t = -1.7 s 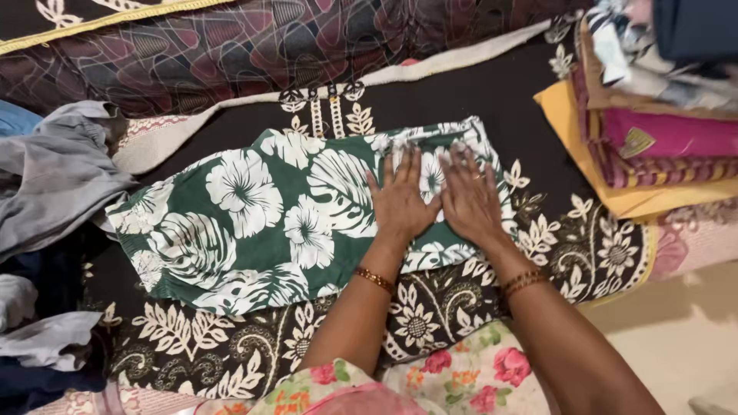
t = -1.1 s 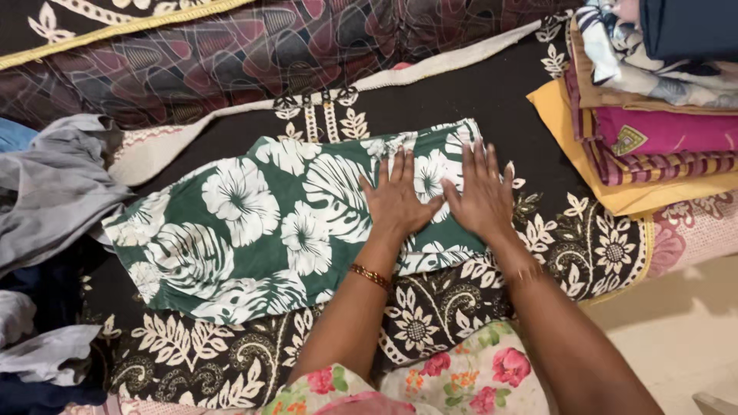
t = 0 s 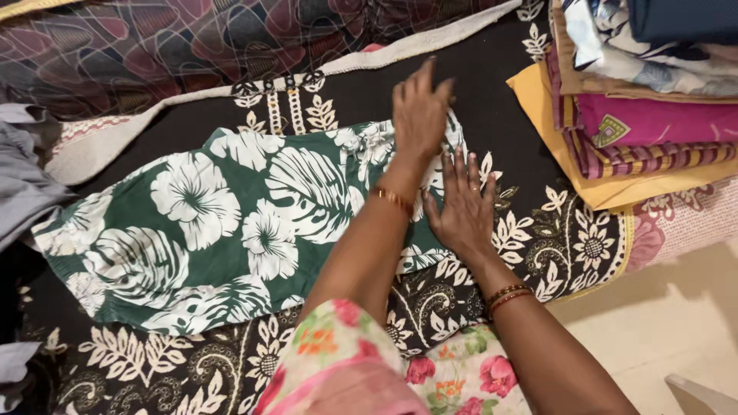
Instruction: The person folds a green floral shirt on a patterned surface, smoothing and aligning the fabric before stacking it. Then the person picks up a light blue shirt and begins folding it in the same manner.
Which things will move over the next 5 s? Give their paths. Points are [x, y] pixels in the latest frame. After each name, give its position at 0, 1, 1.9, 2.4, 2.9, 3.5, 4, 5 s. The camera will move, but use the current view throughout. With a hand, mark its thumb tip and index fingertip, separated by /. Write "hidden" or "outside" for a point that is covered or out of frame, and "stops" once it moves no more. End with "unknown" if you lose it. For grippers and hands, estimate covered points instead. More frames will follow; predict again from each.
green and white floral garment: [264, 217] [256, 221] [336, 195] [346, 200] [343, 195] [336, 185] [338, 190] [343, 187]
left hand: [453, 95]/[451, 75] [402, 155]/[393, 125] [341, 213]/[317, 174] [275, 228]/[256, 193] [233, 212]/[214, 187] [253, 180]/[233, 147] [211, 182]/[176, 153] [203, 200]/[183, 168]
right hand: [425, 194]/[447, 156] [422, 195]/[440, 152] [499, 133]/[500, 116] [353, 208]/[358, 168] [354, 198]/[359, 157] [291, 178]/[294, 139] [304, 160]/[323, 117] [286, 179]/[289, 141]

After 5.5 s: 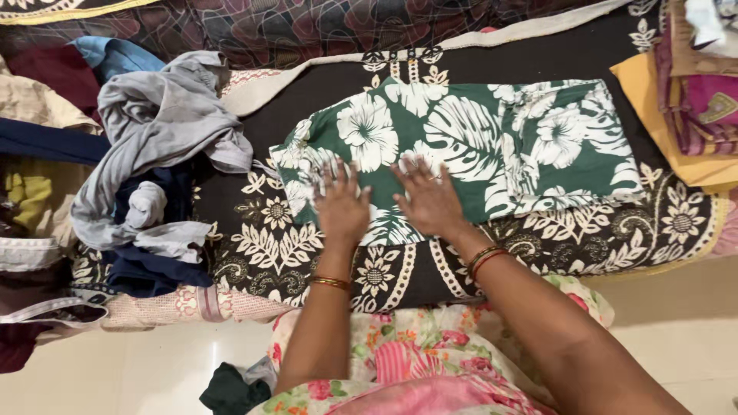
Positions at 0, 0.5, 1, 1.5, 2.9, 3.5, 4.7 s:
green and white floral garment: [455, 156] [454, 154] [450, 151] [448, 155] [406, 157] [393, 158] [389, 158]
left hand: [370, 187]/[354, 162] [363, 181]/[334, 156] [370, 171]/[335, 149] [369, 173]/[336, 149] [483, 136]/[476, 119] [454, 152]/[435, 121] [504, 70]/[499, 67]
right hand: [395, 195]/[395, 164] [421, 175]/[437, 142] [386, 135]/[394, 103] [396, 184]/[401, 149] [496, 171]/[504, 122] [461, 153]/[476, 113] [467, 159]/[480, 127]

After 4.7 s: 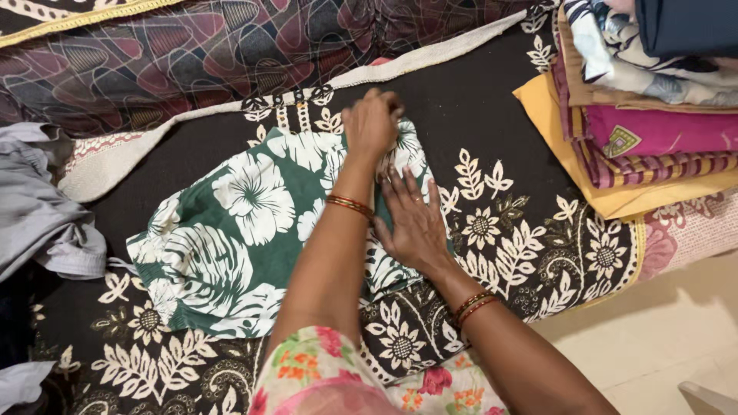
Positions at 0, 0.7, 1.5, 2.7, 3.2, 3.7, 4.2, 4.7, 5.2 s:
green and white floral garment: [288, 227] [288, 229] [291, 229] [293, 228] [296, 227] [304, 230] [335, 234] [285, 254] [290, 248]
left hand: [404, 109]/[400, 104] [403, 106]/[393, 112] [360, 172]/[348, 140] [377, 203]/[356, 155] [360, 217]/[338, 181] [369, 244]/[350, 209] [327, 217]/[329, 201] [234, 252]/[222, 247] [266, 247]/[246, 214]
right hand: [376, 218]/[387, 178] [380, 222]/[390, 180] [376, 206]/[378, 164] [364, 268]/[377, 205] [381, 244]/[384, 199] [418, 216]/[422, 195] [384, 203]/[390, 159] [264, 309]/[265, 267] [278, 282]/[279, 234]

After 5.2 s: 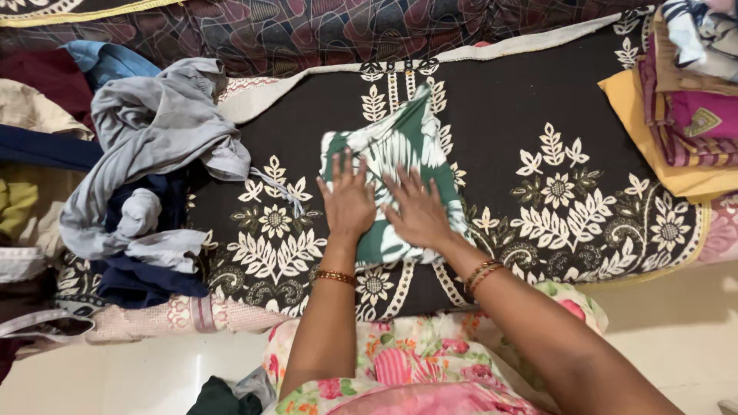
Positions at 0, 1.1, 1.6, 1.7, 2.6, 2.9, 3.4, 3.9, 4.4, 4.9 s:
green and white floral garment: [392, 182] [388, 182] [397, 183] [398, 180] [445, 196] [443, 197] [450, 195] [451, 197] [453, 199] [461, 197]
left hand: [372, 178]/[361, 149] [356, 179]/[309, 169] [345, 185]/[343, 181] [349, 181]/[349, 169] [385, 182]/[381, 170] [376, 160]/[358, 128] [371, 163]/[385, 150] [373, 179]/[368, 141] [400, 146]/[412, 145] [391, 165]/[406, 151]
right hand: [380, 206]/[385, 170] [411, 216]/[420, 181] [332, 209]/[369, 168] [332, 202]/[367, 166] [470, 159]/[500, 126] [452, 166]/[486, 132] [458, 230]/[439, 211] [435, 211]/[427, 176] [466, 195]/[458, 166] [502, 171]/[507, 133]

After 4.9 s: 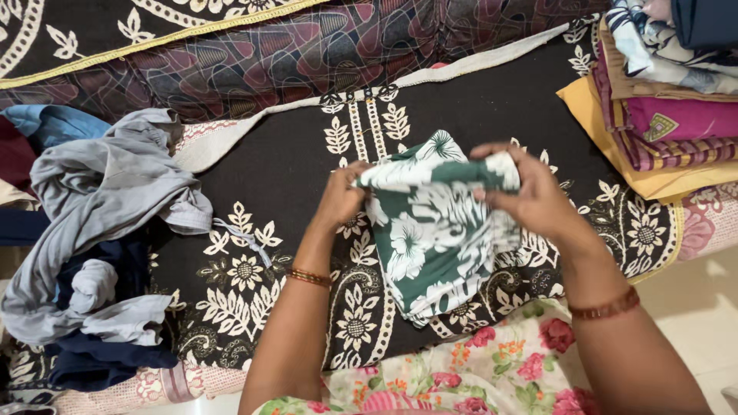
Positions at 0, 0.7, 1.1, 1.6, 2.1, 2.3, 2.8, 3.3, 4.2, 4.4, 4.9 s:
green and white floral garment: [438, 225] [429, 222] [427, 223] [420, 219] [422, 222] [429, 212] [397, 185] [399, 218] stops
left hand: [364, 196]/[378, 180] [338, 177]/[335, 162] [377, 202]/[387, 181] [427, 213]/[386, 176] [414, 220]/[361, 179] [389, 215]/[337, 190] [313, 244]/[266, 220] [383, 221]/[358, 188] [407, 242]/[363, 202] [413, 246]/[362, 202] [405, 235]/[362, 201]
right hand: [475, 198]/[475, 158] [457, 199]/[466, 162] [463, 194]/[483, 155] [429, 201]/[428, 165] [443, 194]/[479, 170] [443, 181]/[458, 161] [405, 213]/[394, 208] [394, 226]/[385, 195] [400, 208]/[427, 173] [401, 191]/[427, 157] [401, 183]/[419, 149]

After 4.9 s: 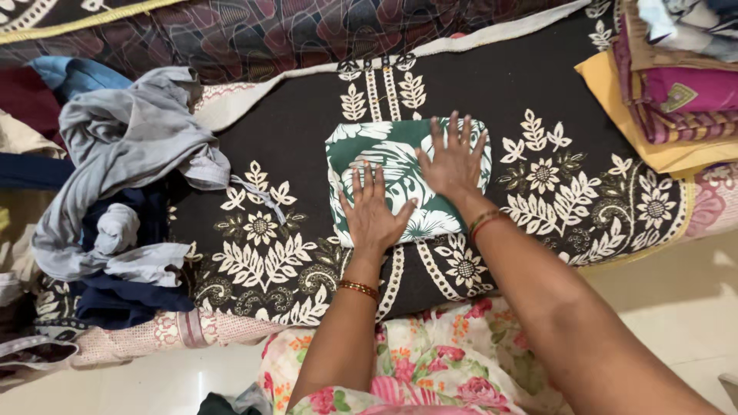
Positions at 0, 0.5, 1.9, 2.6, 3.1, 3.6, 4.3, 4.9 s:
left hand: [416, 198]/[376, 165] [385, 197]/[372, 173] [372, 136]/[345, 114] [361, 174]/[343, 151] [389, 202]/[360, 173] [406, 214]/[359, 174] [407, 211]/[358, 174] [406, 209]/[369, 179]
right hand: [415, 149]/[434, 117] [399, 201]/[410, 165] [399, 198]/[407, 161] [399, 198]/[407, 160] [399, 199]/[406, 160] [390, 179]/[405, 143] [424, 153]/[449, 118] [417, 196]/[427, 187]

